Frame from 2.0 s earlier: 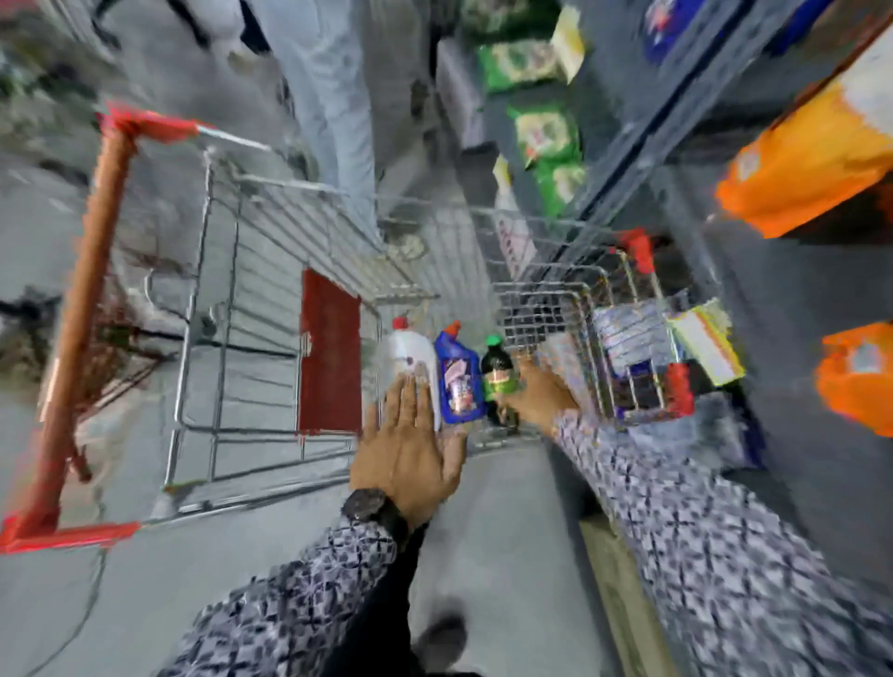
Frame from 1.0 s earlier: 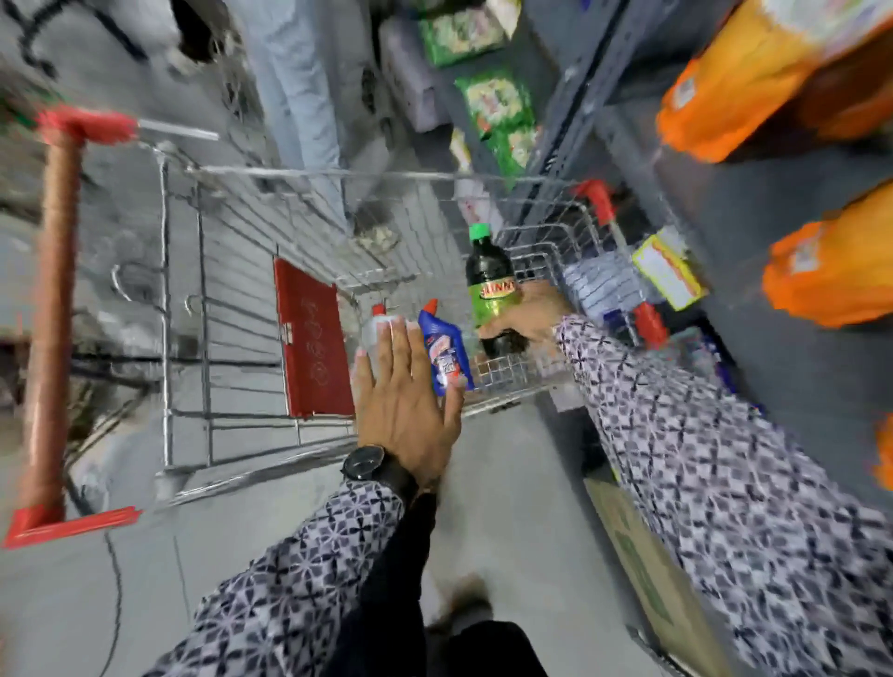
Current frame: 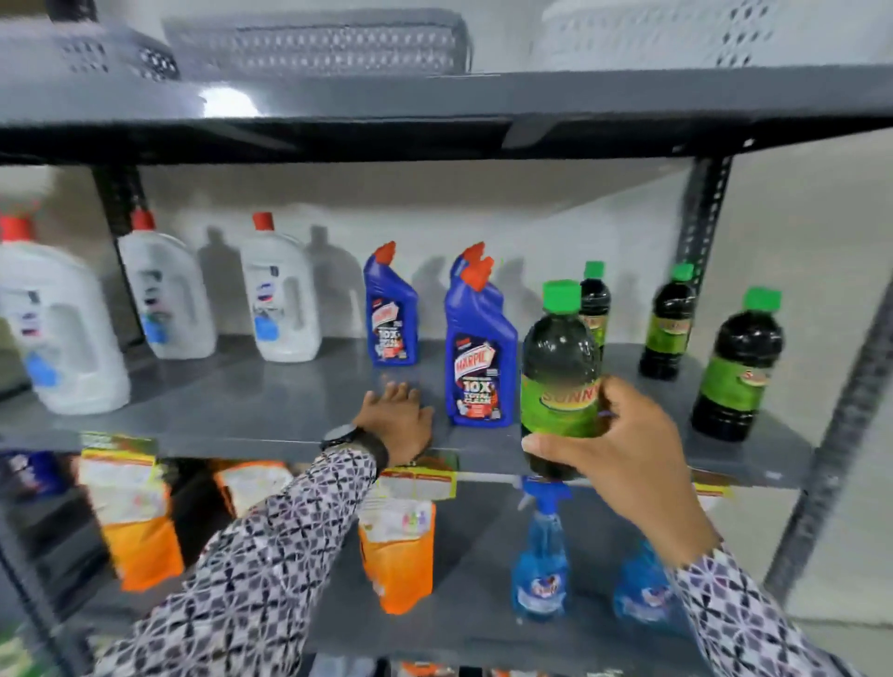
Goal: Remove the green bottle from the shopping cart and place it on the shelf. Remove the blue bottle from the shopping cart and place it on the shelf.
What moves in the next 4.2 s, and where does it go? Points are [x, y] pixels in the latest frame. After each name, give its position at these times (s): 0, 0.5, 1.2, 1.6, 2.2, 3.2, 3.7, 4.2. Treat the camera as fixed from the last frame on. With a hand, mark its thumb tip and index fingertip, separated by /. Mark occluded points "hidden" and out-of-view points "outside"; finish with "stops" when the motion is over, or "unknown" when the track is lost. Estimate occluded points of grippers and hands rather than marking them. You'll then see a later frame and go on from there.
dark Sunny bottle with green cap and label: [561, 382] [590, 347] stops
blue Harpic bottle with red cap: outside outside outside outside outside outside [421, 377] [382, 362]
left hand: [425, 410]/[411, 397] [425, 410]/[412, 388] [373, 437]/[356, 386] outside outside outside [374, 423]/[383, 380] [345, 385]/[354, 357]
right hand: [525, 447]/[557, 403] [556, 385]/[589, 365] [490, 434]/[516, 373] outside outside outside [421, 437]/[430, 376] [377, 392]/[393, 368]

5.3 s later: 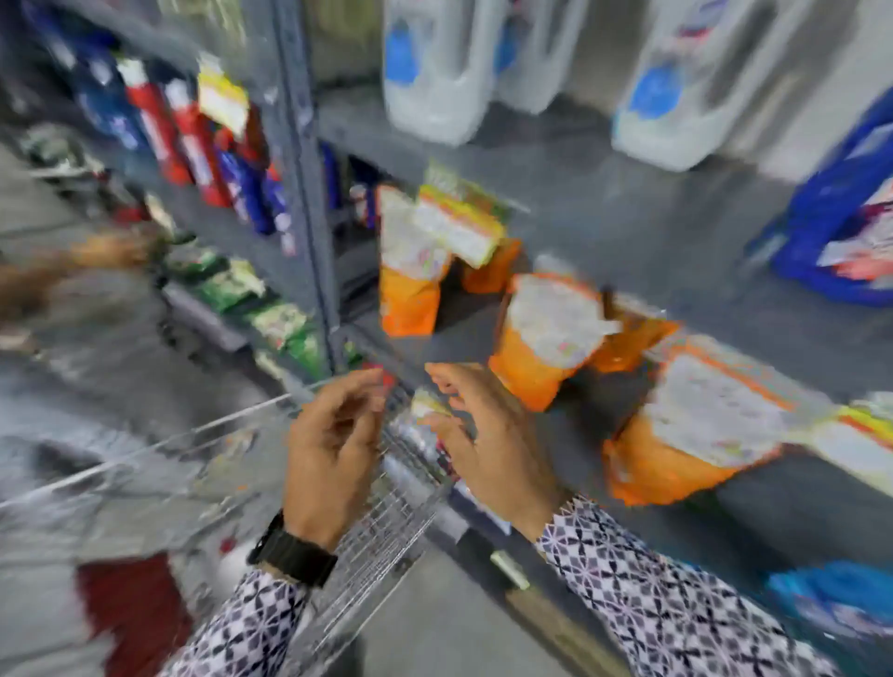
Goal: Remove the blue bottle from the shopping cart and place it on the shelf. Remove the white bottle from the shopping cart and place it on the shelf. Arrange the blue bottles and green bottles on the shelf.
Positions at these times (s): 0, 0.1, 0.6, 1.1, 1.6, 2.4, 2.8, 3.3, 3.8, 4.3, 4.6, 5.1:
blue Harpic bottle with red cap: [854, 209] [854, 209] [854, 209] [854, 209] [854, 209] [854, 209] [854, 209] [854, 209] [854, 209] [854, 209] outside outside
white Domex bottle with red cap: [237, 565] [237, 565] [252, 584] [252, 587] [307, 473] outside [770, 81] [708, 61] [676, 50] [660, 45] stops
left hand: [375, 398]/[380, 376] [319, 436]/[325, 420] [249, 584]/[237, 590] [232, 595]/[233, 610] [286, 477]/[313, 474] outside [693, 92]/[718, 72] [606, 169]/[636, 108] [568, 163]/[595, 108] [575, 119]/[595, 75] [851, 238]/[863, 149] [844, 273]/[876, 203]
right hand: [427, 408]/[431, 364] [368, 443]/[367, 406] [304, 564]/[302, 563] [282, 588]/[293, 583] [337, 489]/[364, 498] outside [814, 179]/[850, 133] [667, 206]/[733, 136] [629, 202]/[670, 153] [829, 229]/outside [878, 268]/outside outside

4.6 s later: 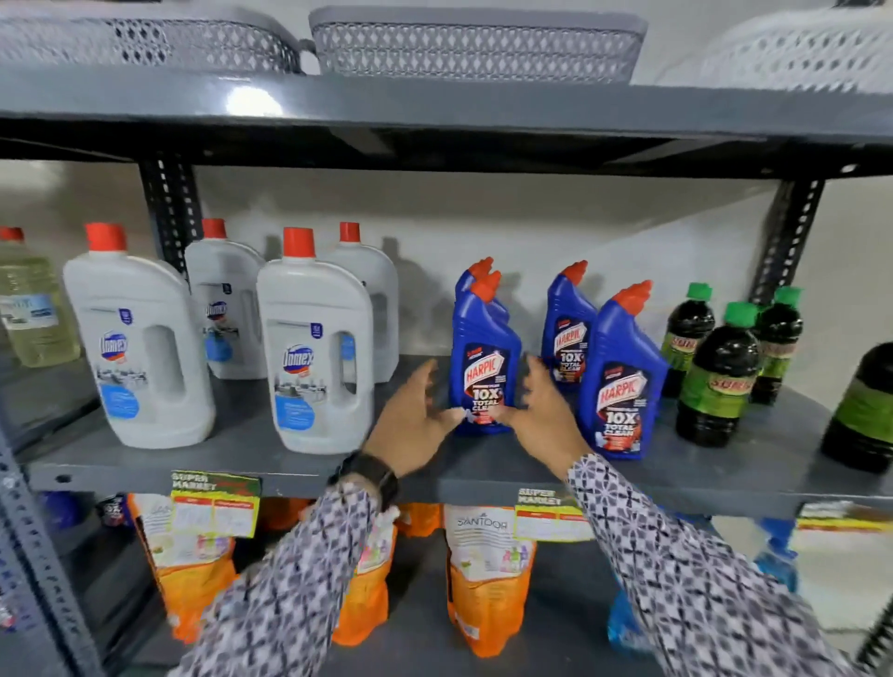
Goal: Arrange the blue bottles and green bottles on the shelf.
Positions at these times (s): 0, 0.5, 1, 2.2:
blue Harpic bottle with red cap: [484, 357] [495, 372] [492, 371] [527, 373]
left hand: [462, 415]/[445, 366] [475, 429]/[468, 386] [477, 429]/[468, 381] [766, 431]/[735, 386]
right hand: [491, 416]/[515, 361] [508, 434]/[523, 394] [507, 433]/[520, 391] [762, 446]/[763, 400]

